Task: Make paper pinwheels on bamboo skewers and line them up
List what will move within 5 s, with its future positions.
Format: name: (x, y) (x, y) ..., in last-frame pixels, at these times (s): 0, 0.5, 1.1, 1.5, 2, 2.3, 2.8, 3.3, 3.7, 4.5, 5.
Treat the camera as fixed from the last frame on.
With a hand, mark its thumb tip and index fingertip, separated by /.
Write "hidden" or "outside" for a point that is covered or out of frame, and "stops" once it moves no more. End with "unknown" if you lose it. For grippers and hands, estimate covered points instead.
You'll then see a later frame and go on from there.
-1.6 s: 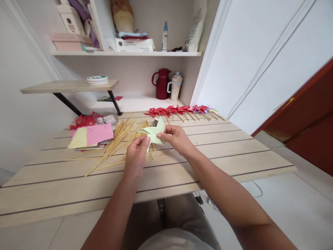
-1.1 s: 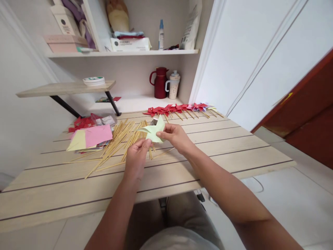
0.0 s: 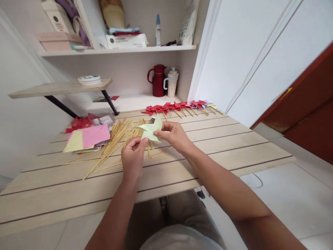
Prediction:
pale green paper pinwheel: (151, 130) (150, 133) (150, 134) (148, 133) (139, 139) (139, 138) (149, 139) (150, 136) (149, 136) (123, 117) (139, 122)
left hand: (147, 138)/(146, 139) (150, 139)/(147, 136) (148, 140)/(147, 141) (148, 138)/(146, 135) (138, 140)/(138, 140) (137, 142)/(137, 140) (148, 144)/(147, 143) (152, 143)/(150, 141) (150, 143)/(148, 142) (125, 120)/(121, 121) (140, 126)/(138, 128)
right hand: (154, 133)/(160, 134) (154, 134)/(160, 136) (153, 137)/(157, 138) (150, 137)/(156, 138) (163, 120)/(162, 124) (159, 126)/(159, 127) (151, 141)/(154, 142) (153, 138)/(156, 140) (152, 139)/(154, 140) (159, 140)/(157, 138) (159, 140)/(157, 142)

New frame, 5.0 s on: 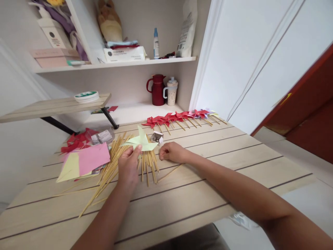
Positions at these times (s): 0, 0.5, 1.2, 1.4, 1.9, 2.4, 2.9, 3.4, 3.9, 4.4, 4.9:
right hand: (163, 158)/(161, 161) (161, 159)/(162, 158) (159, 158)/(157, 155) (159, 157)/(157, 158) (169, 165)/(173, 163) (168, 157)/(168, 160) (168, 160)/(168, 157) (166, 158)/(166, 158) (168, 157)/(167, 160) (168, 158)/(167, 159) (168, 152)/(166, 154)

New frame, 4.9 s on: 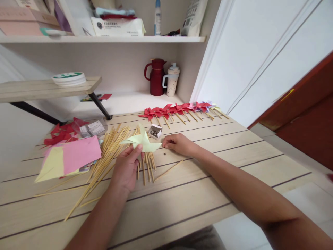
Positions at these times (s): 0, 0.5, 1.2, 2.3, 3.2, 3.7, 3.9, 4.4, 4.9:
right hand: (166, 147)/(164, 149) (167, 156)/(164, 153) (170, 161)/(175, 160) (161, 158)/(159, 160) (162, 153)/(158, 156) (159, 161)/(155, 160) (159, 161)/(155, 161) (160, 156)/(160, 159) (171, 158)/(169, 161)

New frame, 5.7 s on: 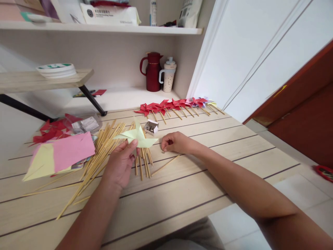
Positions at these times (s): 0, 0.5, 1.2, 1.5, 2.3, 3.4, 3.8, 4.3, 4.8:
pale green paper pinwheel: (138, 136) (138, 137) (135, 135) (135, 135) (136, 135) (149, 139) stops
left hand: (141, 140)/(137, 140) (140, 140)/(137, 140) (139, 139)/(135, 139) (139, 139)/(134, 140) (138, 139)/(135, 138) (147, 145)/(146, 146) (148, 148)/(146, 147) (148, 149)/(148, 150) (150, 149)/(148, 149)
right hand: (165, 150)/(164, 151) (165, 154)/(163, 152) (165, 155)/(164, 153) (163, 155)/(162, 153) (164, 154)/(163, 155) (154, 148)/(156, 151) (155, 147)/(157, 150) (155, 148)/(156, 150) (156, 147)/(158, 148)

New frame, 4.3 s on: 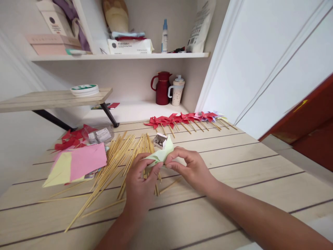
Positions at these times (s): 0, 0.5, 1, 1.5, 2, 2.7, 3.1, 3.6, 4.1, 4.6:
pale green paper pinwheel: (161, 154) (161, 155) (161, 154) (162, 155) (158, 151) (152, 148) (148, 146) (140, 145) (143, 146) (146, 147)
left hand: (158, 164)/(158, 164) (160, 164)/(158, 164) (160, 164)/(159, 163) (161, 164)/(162, 161) (155, 157)/(155, 158) (148, 155)/(147, 158) (145, 153)/(144, 157) (139, 151)/(138, 154) (141, 152)/(140, 157) (144, 153)/(143, 160)
right hand: (165, 163)/(166, 166) (166, 163)/(169, 163) (166, 162)/(171, 140) (167, 161)/(166, 160) (165, 153)/(164, 148) (186, 134)/(183, 137) (191, 130)/(186, 133) (175, 138)/(173, 138) (167, 148)/(163, 142) (174, 138)/(169, 138)

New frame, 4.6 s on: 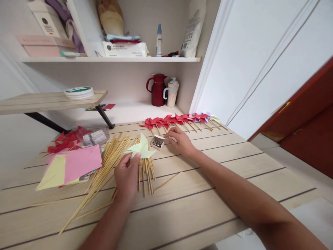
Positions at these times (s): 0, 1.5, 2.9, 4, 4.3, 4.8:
metal thumbtack: hidden hidden (164, 160) (162, 167) stops
right hand: (169, 139)/(164, 139) (158, 143)/(156, 146) (167, 160)/(166, 159) (164, 166)/(163, 167) (164, 162)/(163, 164) (163, 161)/(159, 163)

